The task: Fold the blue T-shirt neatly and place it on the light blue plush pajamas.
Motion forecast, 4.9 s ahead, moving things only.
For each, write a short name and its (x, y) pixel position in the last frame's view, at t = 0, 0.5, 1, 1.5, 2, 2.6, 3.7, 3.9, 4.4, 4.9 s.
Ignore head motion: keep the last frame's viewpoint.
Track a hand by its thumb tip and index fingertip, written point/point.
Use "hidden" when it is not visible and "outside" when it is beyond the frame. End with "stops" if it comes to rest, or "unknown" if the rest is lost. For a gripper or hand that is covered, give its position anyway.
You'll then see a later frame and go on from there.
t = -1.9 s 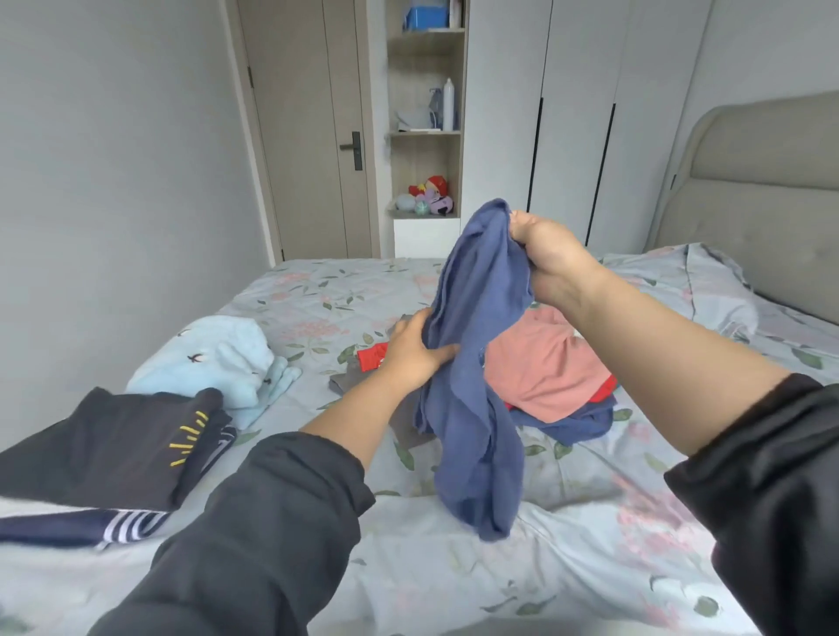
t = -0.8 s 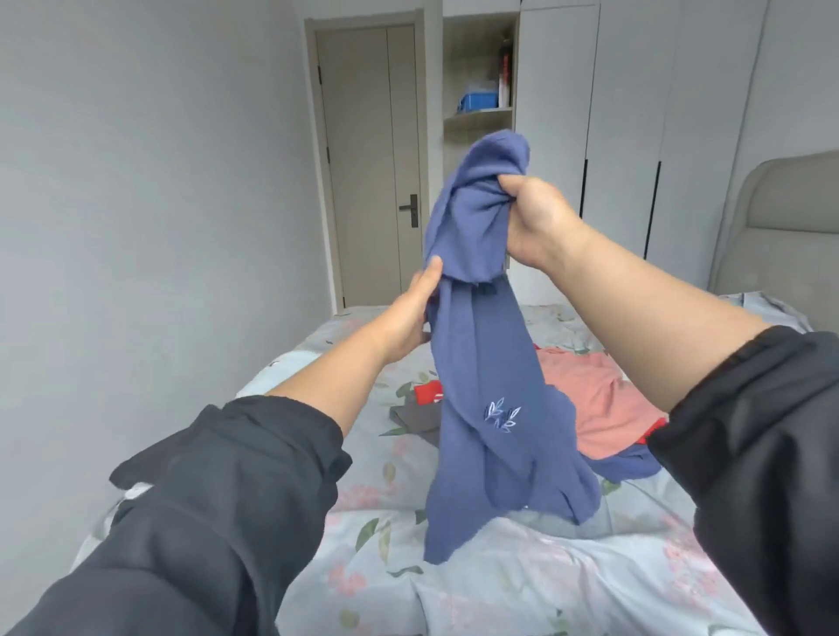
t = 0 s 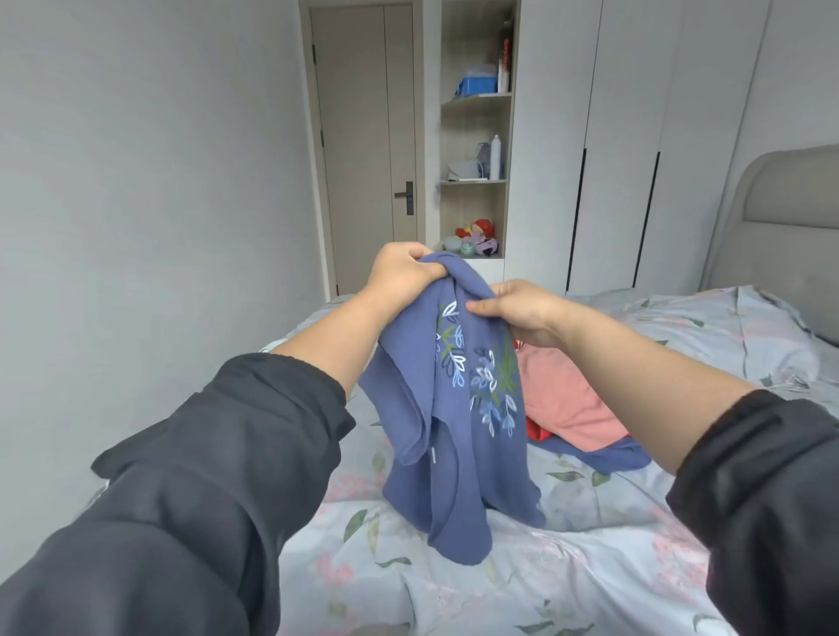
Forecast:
blue T-shirt with leaf embroidery: (452, 393) (489, 374) (462, 397) (461, 425) (468, 415) (452, 422) (495, 377) (520, 385) (477, 526) (470, 527)
left hand: (441, 267)/(440, 271) (474, 376)/(479, 368) (445, 299)/(450, 299) (426, 290)/(418, 318) (445, 315)/(450, 327) (373, 315)/(387, 320) (312, 78)/(337, 68) (299, 59)/(302, 33) (347, 362)/(351, 362) (388, 406)/(389, 410)
right hand: (464, 310)/(459, 311) (527, 240)/(508, 242) (536, 334)/(533, 314) (485, 311)/(509, 316) (512, 335)/(519, 287) (485, 307)/(514, 310) (666, 75)/(658, 45) (695, 63)/(706, 55) (576, 345)/(578, 341) (516, 399)/(518, 410)

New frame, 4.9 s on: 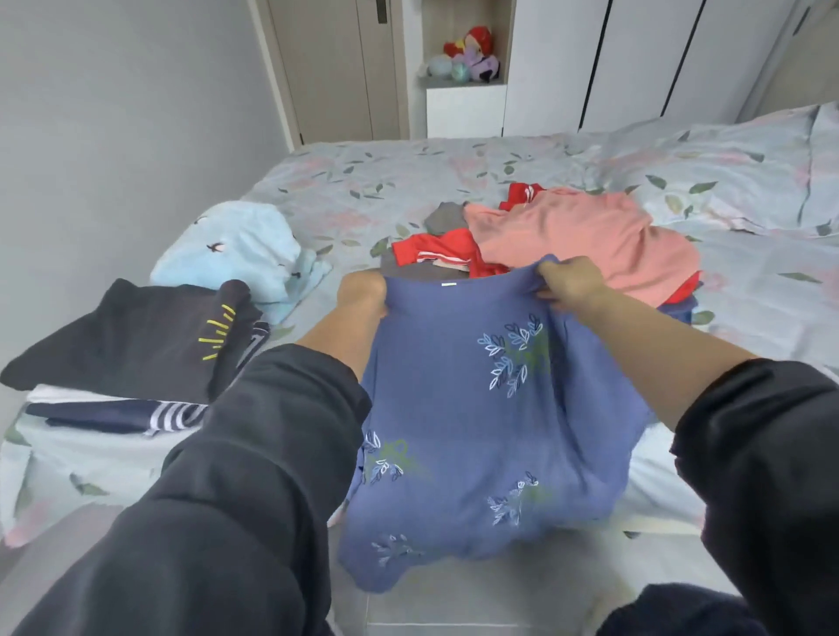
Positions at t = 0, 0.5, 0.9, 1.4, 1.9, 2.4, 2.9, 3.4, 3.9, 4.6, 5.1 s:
blue T-shirt with leaf embroidery: (478, 420) (479, 427) (489, 437) (491, 427) (492, 434) (493, 427) (492, 429) (488, 419) (486, 414) (504, 425) (511, 415)
left hand: (369, 286)/(372, 290) (460, 368)/(447, 341) (499, 391)/(495, 356) (497, 388)/(493, 354) (497, 389)/(493, 356) (496, 390)/(494, 355) (466, 391)/(473, 359) (283, 412)/(254, 402) (263, 381)/(264, 381) (369, 399)/(363, 408) (388, 411)/(373, 375)
right hand: (539, 269)/(540, 283) (506, 365)/(518, 341) (589, 367)/(609, 354) (651, 326)/(666, 334) (652, 386)/(666, 404) (580, 387)/(575, 357) (546, 395)/(550, 365) (417, 407)/(429, 372) (419, 407)/(429, 373) (429, 403)/(444, 411) (451, 401)/(445, 366)

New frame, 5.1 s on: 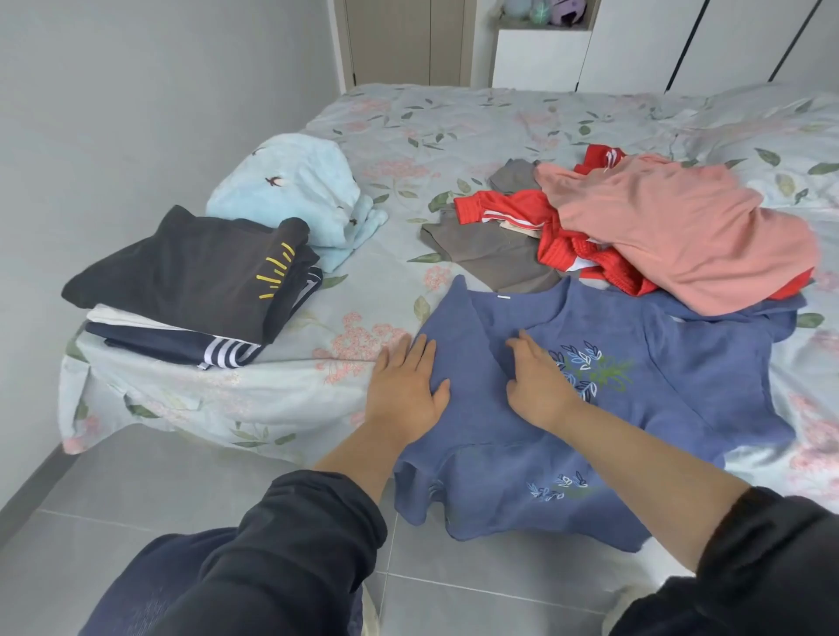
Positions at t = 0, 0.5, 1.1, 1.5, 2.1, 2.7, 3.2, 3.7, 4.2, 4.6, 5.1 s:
blue T-shirt with leaf embroidery: (577, 400) (582, 405) (558, 413) (564, 410) (549, 413) (542, 414) (525, 404) (539, 373) (533, 314) (532, 356) (544, 411)
left hand: (443, 377)/(429, 337) (440, 376)/(428, 335) (549, 383)/(546, 345) (547, 382)/(544, 343) (528, 371)/(518, 327) (545, 373)/(541, 340) (447, 308)/(436, 306) (445, 235)/(456, 228) (440, 134)/(453, 139) (437, 206)/(445, 212) (437, 366)/(438, 369)
right hand: (511, 375)/(507, 338) (499, 367)/(501, 337) (709, 386)/(739, 370) (740, 375)/(754, 383) (644, 355)/(640, 336) (610, 361)/(604, 346) (604, 320)/(603, 301) (633, 254)/(628, 242) (661, 147)/(652, 151) (648, 230)/(641, 232) (694, 410)/(671, 403)

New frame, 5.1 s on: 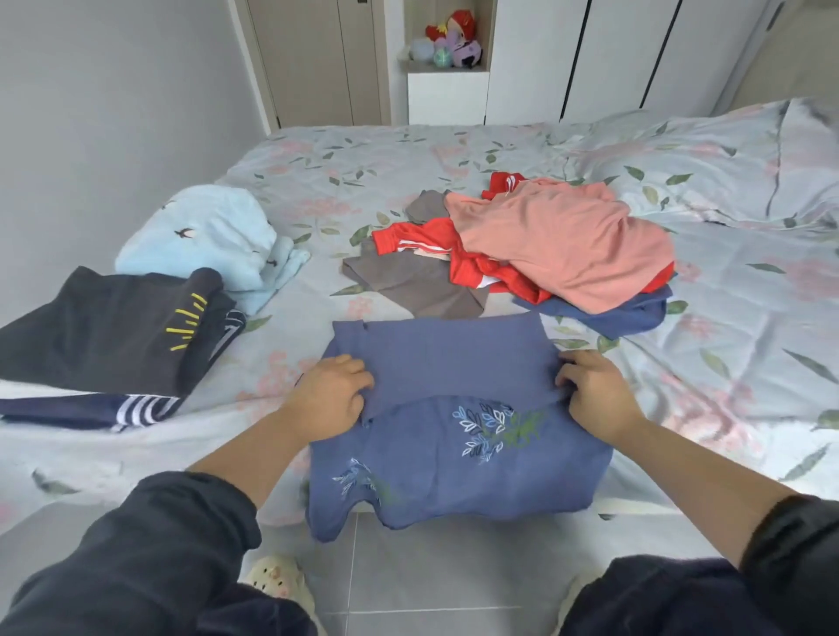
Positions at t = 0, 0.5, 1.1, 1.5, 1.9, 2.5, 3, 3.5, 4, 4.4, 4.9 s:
blue T-shirt with leaf embroidery: (459, 420) (450, 411) (449, 406) (451, 408) (444, 409) (456, 413) (456, 375) (451, 346) (451, 387) (444, 412) (447, 414)
left hand: (353, 392)/(359, 395) (396, 382)/(374, 346) (335, 321)/(316, 319) (328, 321)/(312, 296) (407, 354)/(395, 327) (377, 347)/(384, 302) (350, 273)/(337, 268) (330, 218)/(339, 219) (309, 323)/(324, 311) (335, 433)/(327, 438) (350, 365)/(345, 389)
right hand: (585, 398)/(567, 395) (496, 359)/(504, 352) (461, 358)/(470, 330) (462, 360)/(470, 332) (462, 359)/(469, 331) (511, 342)/(487, 308) (537, 256)/(530, 251) (535, 208)/(529, 189) (577, 294)/(566, 286) (584, 421)/(576, 424) (537, 404)/(539, 417)

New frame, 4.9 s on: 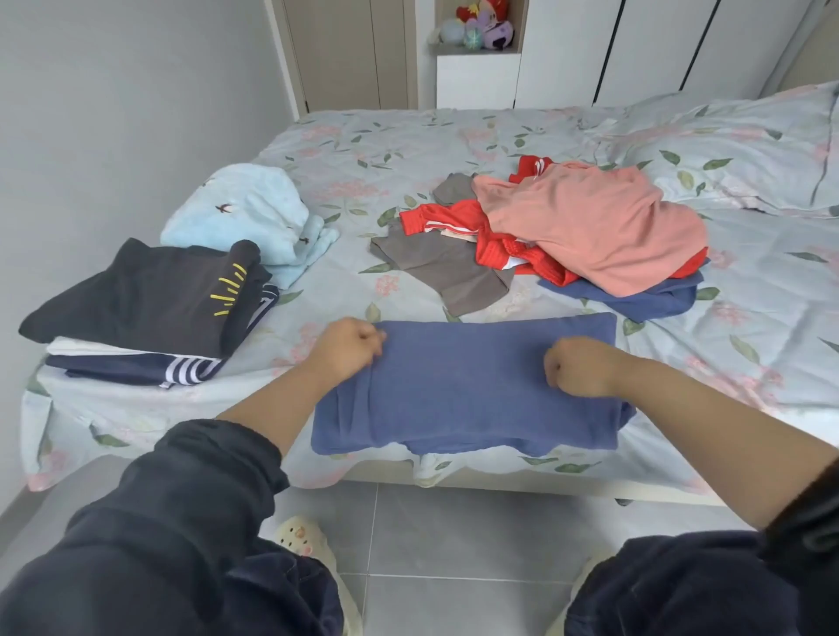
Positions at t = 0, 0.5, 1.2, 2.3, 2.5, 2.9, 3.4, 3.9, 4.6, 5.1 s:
blue T-shirt with leaf embroidery: (472, 387) (464, 384) (469, 384) (475, 385) (473, 350) (468, 360) (464, 354) (455, 360) stops
left hand: (380, 336)/(375, 359) (314, 334)/(314, 343) (334, 340)/(333, 303) (394, 344)/(382, 339) (385, 299)/(377, 292) (436, 348)/(437, 322) (413, 391)/(425, 373) (357, 422)/(374, 412) (375, 341)/(360, 317) (330, 362)/(310, 341)
right hand: (561, 382)/(563, 393) (483, 357)/(492, 329) (484, 356)/(492, 328) (552, 352)/(558, 344) (555, 297)/(562, 289) (514, 346)/(512, 322) (576, 377)/(560, 365) (609, 387)/(596, 391) (539, 333)/(552, 313) (450, 366)/(454, 338)

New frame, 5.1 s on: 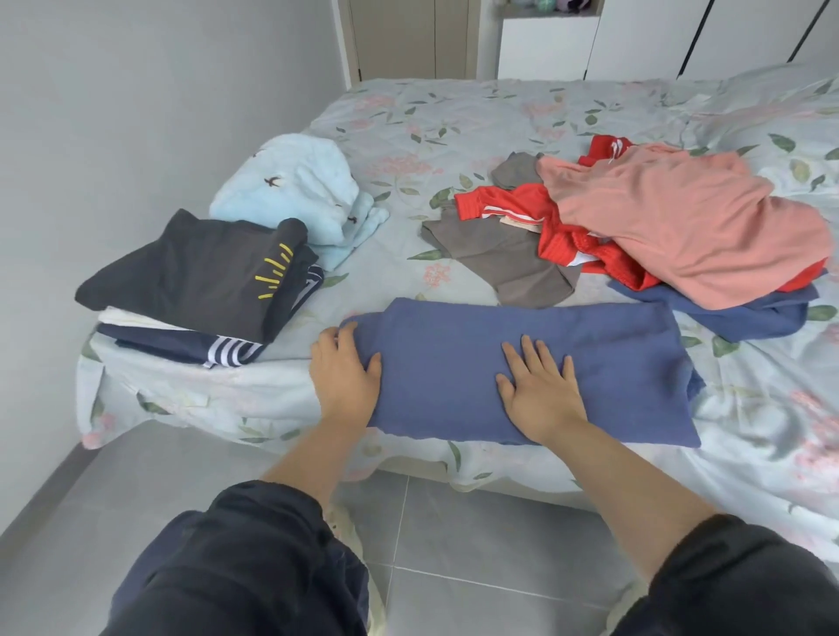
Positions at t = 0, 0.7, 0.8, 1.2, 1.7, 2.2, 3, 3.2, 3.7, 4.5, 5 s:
blue T-shirt with leaf embroidery: (505, 371) (515, 370) (536, 371) (570, 374) (566, 370) (574, 378) (570, 378) (576, 377) (595, 379) stops
left hand: (373, 355)/(353, 331) (386, 347)/(377, 358) (406, 332)/(393, 341) (541, 341)/(550, 333) (536, 383)/(528, 341) (535, 389)/(529, 343) (534, 380)/(525, 334) (544, 369)/(543, 330) (585, 376)/(578, 333) (547, 355)/(559, 331) (553, 360)/(555, 329)
right hand: (502, 372)/(508, 340) (553, 352)/(540, 349) (582, 343)/(567, 345) (653, 342)/(618, 358) (590, 327)/(620, 321) (657, 346)/(666, 347) (581, 353)/(588, 357) (613, 357)/(612, 345) (657, 344)/(656, 343) (639, 394)/(663, 408) (646, 366)/(664, 340)

